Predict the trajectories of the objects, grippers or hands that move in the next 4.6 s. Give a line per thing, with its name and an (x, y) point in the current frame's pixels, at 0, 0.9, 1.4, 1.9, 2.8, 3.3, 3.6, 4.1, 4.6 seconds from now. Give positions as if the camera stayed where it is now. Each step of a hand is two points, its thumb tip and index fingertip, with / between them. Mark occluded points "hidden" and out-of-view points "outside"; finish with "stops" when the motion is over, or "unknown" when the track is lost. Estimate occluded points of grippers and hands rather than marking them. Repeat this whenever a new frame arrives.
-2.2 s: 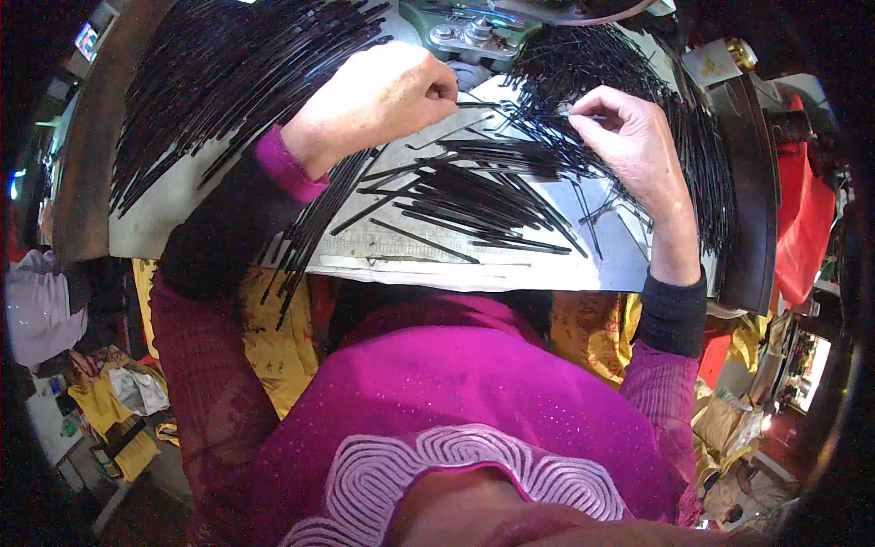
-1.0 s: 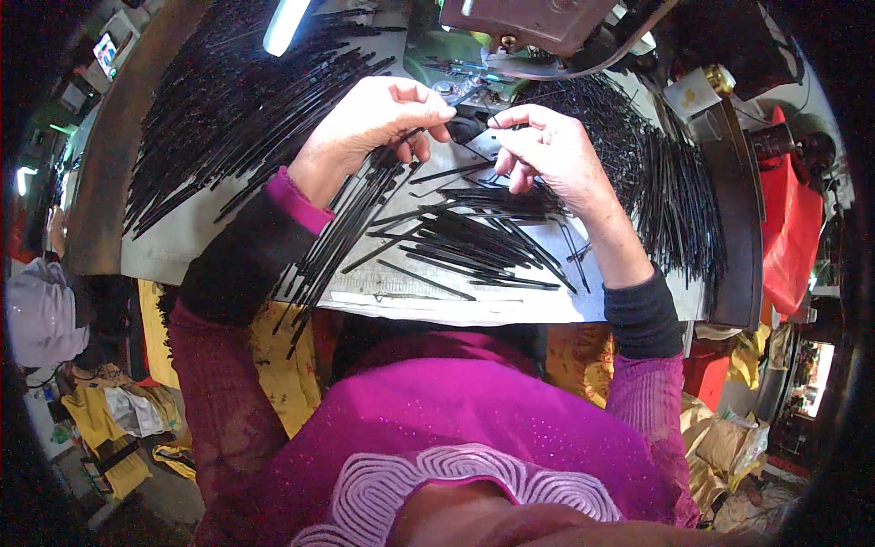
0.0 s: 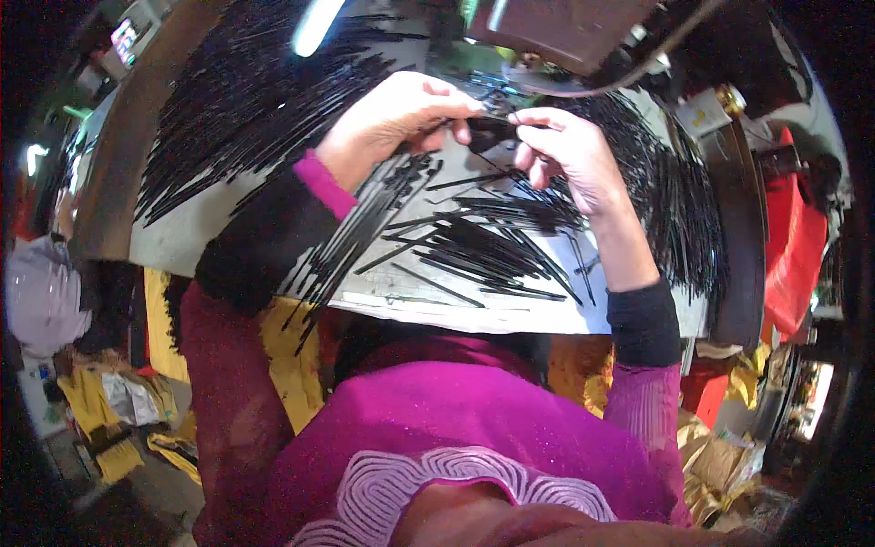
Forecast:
short black metal strut: (465, 118) (536, 153) (531, 209) (523, 212) (525, 208) (507, 158) (514, 144) (514, 90) (513, 88)
long black umbrella rib: hidden (323, 176) (394, 153) (425, 141) (435, 139) (470, 151) (475, 144) (492, 87) (496, 85)
left hand: (474, 113)/(470, 126) (350, 129)/(343, 123) (447, 115)/(441, 112) (489, 100)/(480, 100) (501, 97)/(486, 111) (493, 154)/(470, 166) (491, 159)/(467, 176) (471, 86)/(452, 106) (469, 79)/(455, 99)
right hand: (528, 130)/(514, 122) (576, 107)/(559, 101) (503, 151)/(487, 153) (508, 147)/(492, 147) (514, 145)/(489, 149) (504, 152)/(494, 153) (530, 138)/(507, 129) (567, 99)/(550, 98) (561, 98)/(545, 97)

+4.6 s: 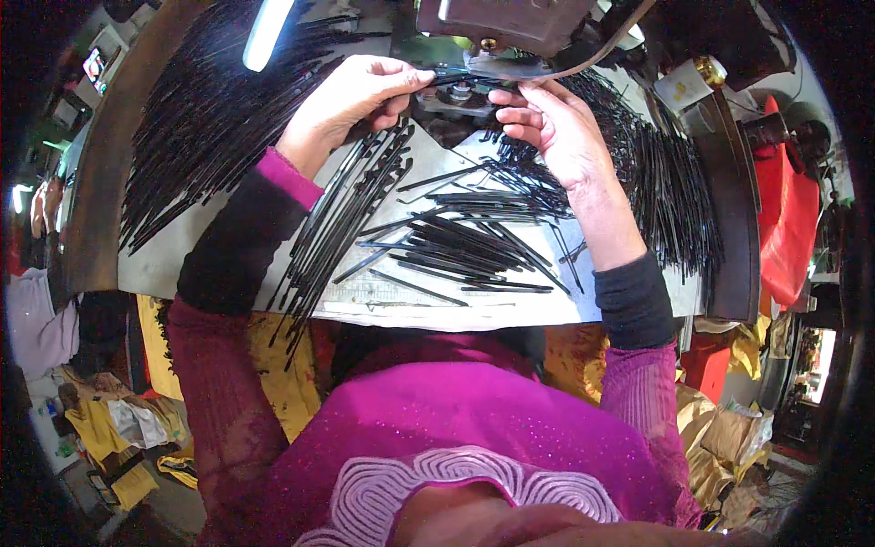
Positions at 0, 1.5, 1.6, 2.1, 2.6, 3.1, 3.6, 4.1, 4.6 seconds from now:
long black umbrella rib: (458, 77) (487, 184) (480, 189) (476, 199) (482, 189) (495, 172) (508, 175) stops
black rib with hooked end: hidden (323, 202) (331, 197) (369, 162) (371, 150) (374, 139) stops
left hand: (429, 74)/(417, 96) (371, 138)/(357, 129) (388, 128)/(375, 128) (436, 114)/(443, 99) (455, 99)/(457, 89) (460, 86)/(458, 74) (458, 87)/(458, 74) (455, 83)/(458, 77) (453, 80)/(456, 73)
right hand: (528, 83)/(512, 83) (478, 170)/(465, 159) (474, 181)/(455, 158) (467, 187)/(451, 160) (476, 168)/(458, 145) (486, 143)/(464, 125) (496, 148)/(469, 126) stops

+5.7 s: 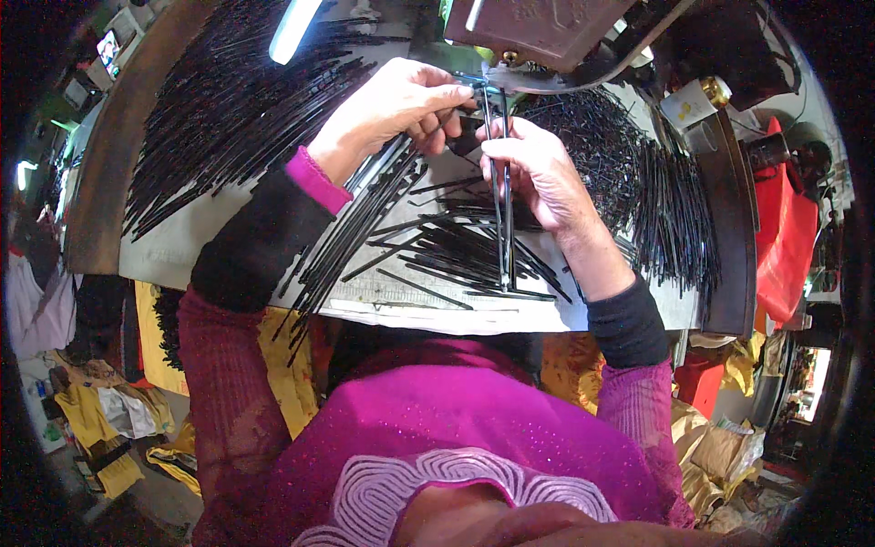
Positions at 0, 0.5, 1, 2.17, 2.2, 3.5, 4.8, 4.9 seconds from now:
short black metal strut: hidden hidden hidden hidden hidden (456, 178) (438, 163) (441, 156)
left hand: (473, 94)/(465, 106) (478, 98)/(473, 114) (477, 96)/(475, 111) (476, 99)/(471, 116) (475, 99)/(471, 116) (461, 168)/(448, 162) (461, 156)/(449, 147) (461, 153)/(453, 146)
right hand: (492, 142)/(481, 136) (490, 131)/(482, 128) (492, 129)/(481, 122) (483, 124)/(475, 125) (481, 124)/(474, 125) (628, 170)/(615, 162) (548, 157)/(547, 151) (547, 156)/(547, 149)

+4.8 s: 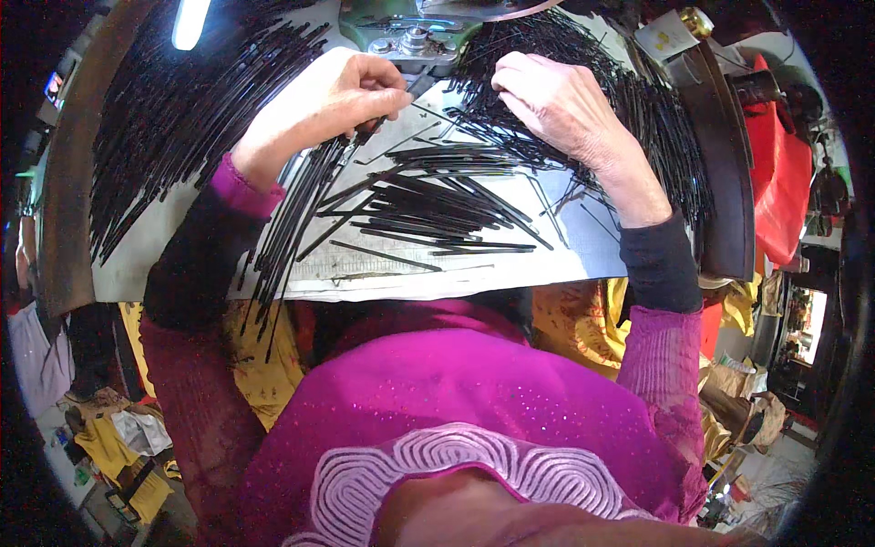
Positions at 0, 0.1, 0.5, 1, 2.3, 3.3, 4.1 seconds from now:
short black metal strut: (383, 116) (385, 108) (386, 99) (377, 84) (393, 64) (479, 86) (478, 150)
thin wire link: (495, 85) (491, 89) (481, 82) (436, 73) (435, 58) hidden (424, 64)
long black umbrella rib: hidden hidden hidden hidden hidden (278, 142) (321, 115)
left hand: (406, 104)/(395, 97) (405, 101)/(399, 95) (412, 81)/(406, 84) (403, 67)/(401, 73) (395, 50)/(396, 59) (317, 76)/(310, 71) (374, 59)/(370, 71)
right hand: (509, 93)/(507, 86) (508, 92)/(507, 84) (483, 85)/(484, 73) (453, 81)/(443, 76) (447, 63)/(440, 61) (518, 30)/(498, 30) (428, 90)/(412, 89)

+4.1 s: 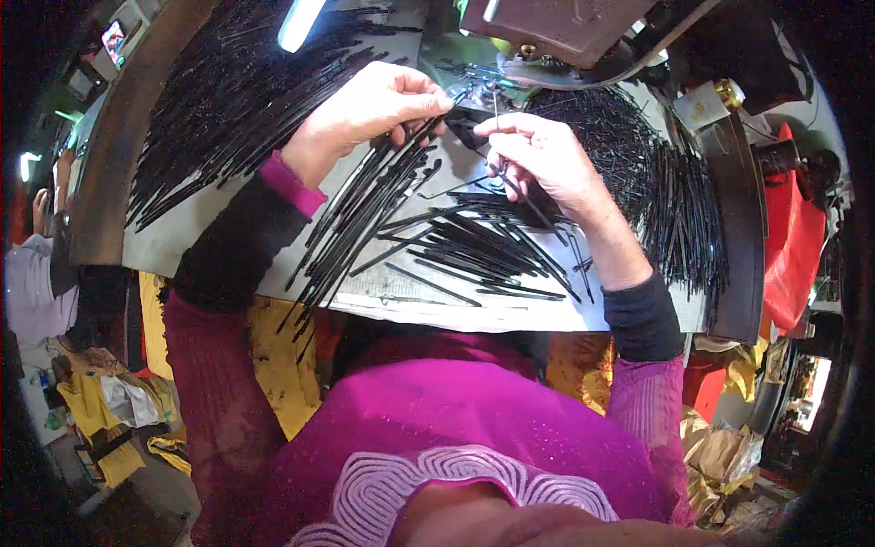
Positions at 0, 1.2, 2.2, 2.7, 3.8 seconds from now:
short black metal strut: (530, 202) (540, 188) (504, 126) (508, 82) (521, 84)
long black umbrella rib: (396, 144) (414, 136) (456, 133) (481, 78) (498, 78)
left hand: (454, 103)/(446, 112) (471, 97)/(459, 109) (479, 131)/(460, 141) (464, 78)/(451, 97) (484, 79)/(469, 92)
right hand: (496, 141)/(480, 137) (509, 134)/(491, 130) (527, 119)/(509, 115) (555, 90)/(542, 88) (568, 88)/(552, 83)

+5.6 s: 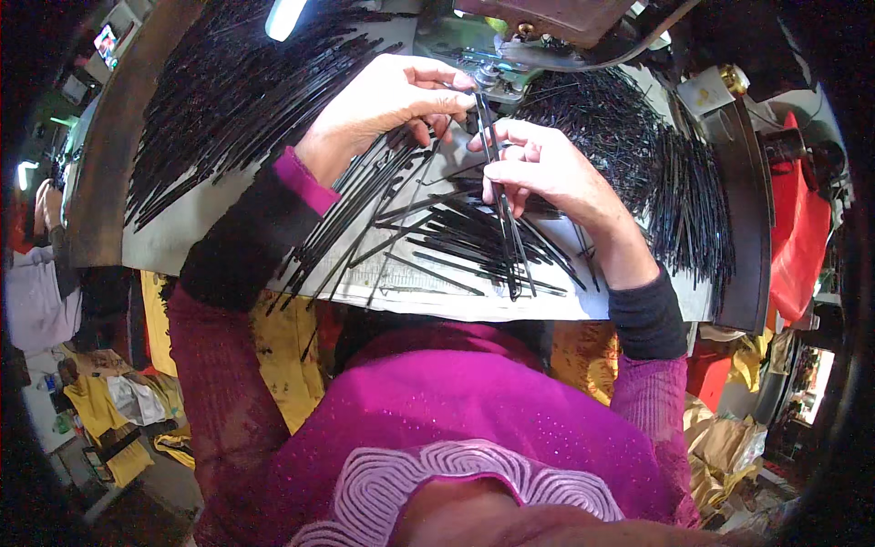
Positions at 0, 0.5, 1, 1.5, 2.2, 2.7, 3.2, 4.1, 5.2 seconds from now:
long black umbrella rib: (499, 191) (503, 176) (507, 169) (508, 170) (515, 171) (510, 166) (519, 173) hidden hidden
black rib with hooked end: (416, 189) (415, 179) (419, 169) (418, 173) (432, 172) (429, 167) (493, 190) hidden hidden
short black metal strut: hidden hidden hidden hidden hidden hidden hidden (495, 184) (482, 150)
left hand: (471, 103)/(471, 88) (486, 83)/(482, 72) (495, 71)/(487, 66) (493, 71)/(473, 84) (496, 75)/(483, 96) (495, 71)/(481, 88) (508, 81)/(484, 105) (484, 186)/(477, 175) (463, 155)/(460, 145)
right hand: (489, 170)/(472, 151) (500, 144)/(482, 129) (506, 127)/(486, 117) (505, 118)/(493, 122) (504, 106)/(495, 108) (503, 97)/(491, 103) (503, 104)/(495, 113) (582, 147)/(573, 127) (553, 129)/(551, 117)

